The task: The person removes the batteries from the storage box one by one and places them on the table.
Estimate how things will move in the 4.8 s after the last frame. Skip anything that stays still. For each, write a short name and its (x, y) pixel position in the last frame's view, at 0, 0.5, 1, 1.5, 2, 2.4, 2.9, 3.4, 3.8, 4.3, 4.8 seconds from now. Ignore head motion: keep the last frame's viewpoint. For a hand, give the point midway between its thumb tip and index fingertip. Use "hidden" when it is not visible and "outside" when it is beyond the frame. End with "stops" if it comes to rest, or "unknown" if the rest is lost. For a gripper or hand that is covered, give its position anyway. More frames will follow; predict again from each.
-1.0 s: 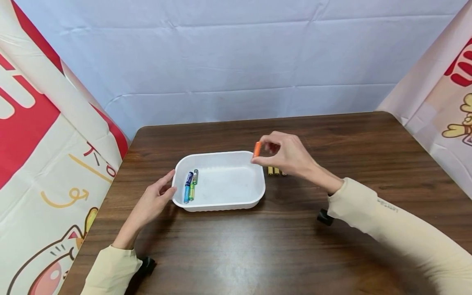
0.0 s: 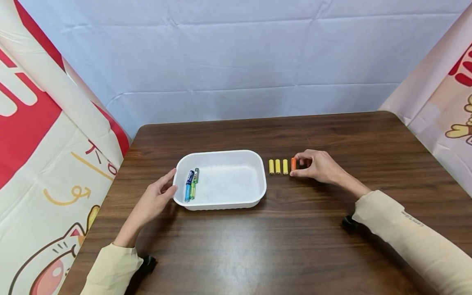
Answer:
right hand: (298, 169) (297, 169) (296, 168) (297, 167) (297, 166) (289, 157) (256, 154) (225, 162) (212, 167) (205, 172) (202, 173)

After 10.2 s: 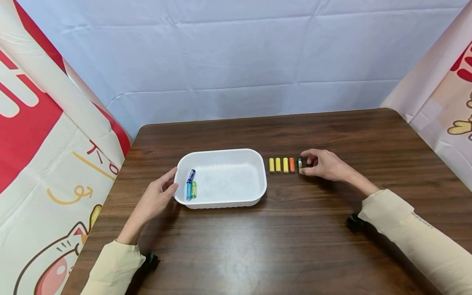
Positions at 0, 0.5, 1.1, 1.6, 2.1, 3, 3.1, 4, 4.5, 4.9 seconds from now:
bright green battery: (193, 189) (193, 189) (193, 189) (193, 189) (193, 189) (193, 189) (193, 190) (211, 157) (270, 129) (301, 139)
right hand: (305, 163) (277, 154) (225, 166) (204, 178) (199, 188) (198, 191) (198, 191) (220, 163) (276, 135) (306, 144)

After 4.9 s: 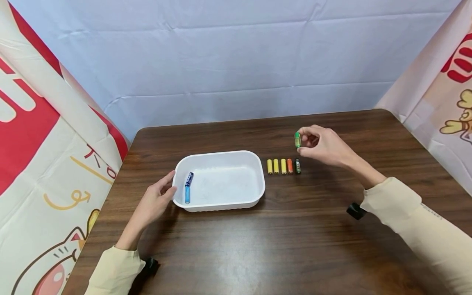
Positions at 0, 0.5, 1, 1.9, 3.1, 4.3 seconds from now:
bright green battery: (298, 140) (306, 161) (305, 165) stops
right hand: (303, 145) (312, 162) (311, 167) (309, 166) (230, 159) (197, 180)

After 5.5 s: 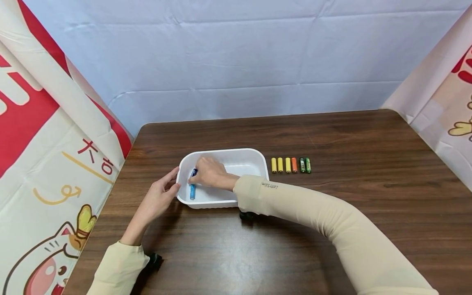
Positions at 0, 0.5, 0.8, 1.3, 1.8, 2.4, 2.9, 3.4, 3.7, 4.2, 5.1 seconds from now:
dark blue battery: (193, 175) (194, 174) (195, 173) (197, 168) (222, 157) (296, 139) (319, 157) (317, 165) stops
right hand: (201, 180) (201, 179) (204, 178) (208, 175) (230, 162) (303, 145) (324, 160) (323, 166) (322, 166) (321, 165) (317, 162)

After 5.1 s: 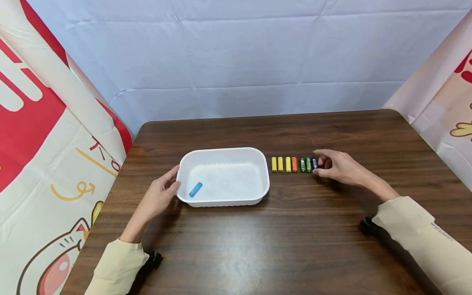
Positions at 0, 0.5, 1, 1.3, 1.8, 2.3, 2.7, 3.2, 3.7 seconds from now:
light blue battery: (195, 189) (195, 189) (195, 189) (195, 189) (192, 191) (190, 192) (190, 192) (192, 190) (200, 171)
right hand: (318, 162) (270, 161) (219, 182) (219, 187) (210, 188) (203, 196) (199, 195) (201, 194) (210, 180)

